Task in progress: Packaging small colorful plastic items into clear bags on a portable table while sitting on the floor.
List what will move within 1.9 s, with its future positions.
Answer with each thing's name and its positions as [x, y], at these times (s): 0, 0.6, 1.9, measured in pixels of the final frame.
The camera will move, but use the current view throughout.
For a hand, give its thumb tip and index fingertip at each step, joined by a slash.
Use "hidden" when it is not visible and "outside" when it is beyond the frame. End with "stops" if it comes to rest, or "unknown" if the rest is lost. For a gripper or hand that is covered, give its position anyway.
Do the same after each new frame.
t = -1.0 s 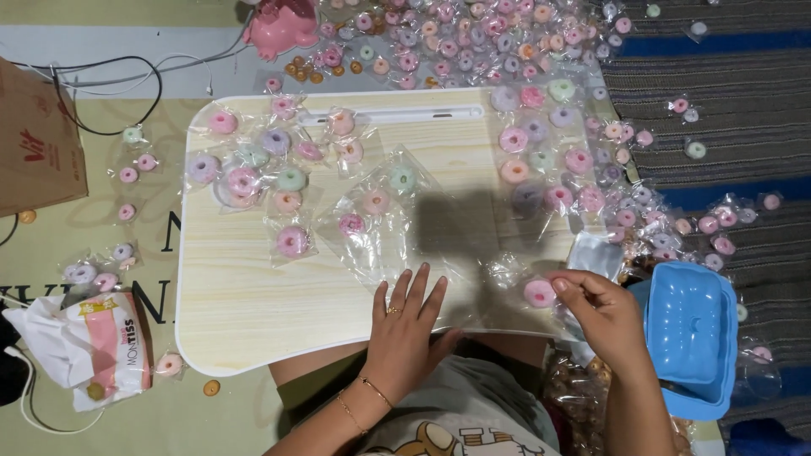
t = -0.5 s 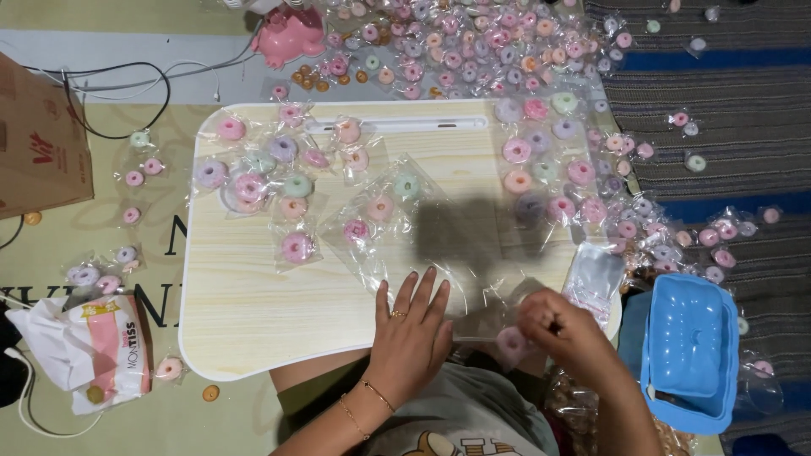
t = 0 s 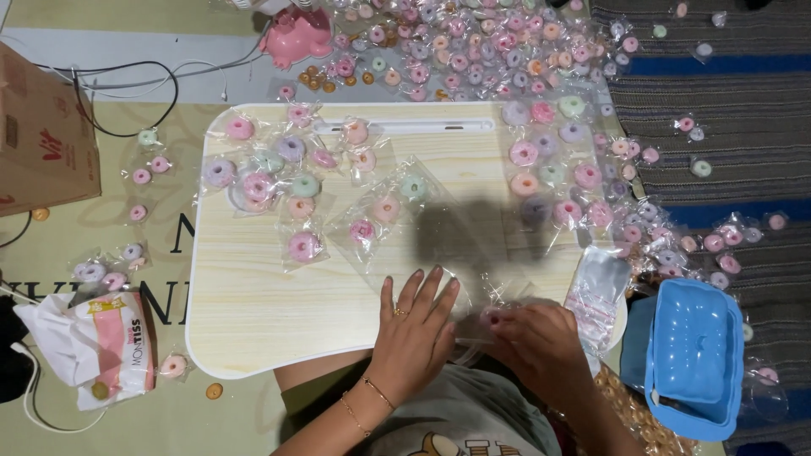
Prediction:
wrapped pink plastic donut: [493, 319] [458, 298] [434, 232]
left hand: [452, 327]/[454, 282] [421, 302]/[397, 256] [425, 313]/[378, 254]
right hand: [490, 345]/[494, 329] [466, 345]/[458, 307] [428, 292]/[435, 244]

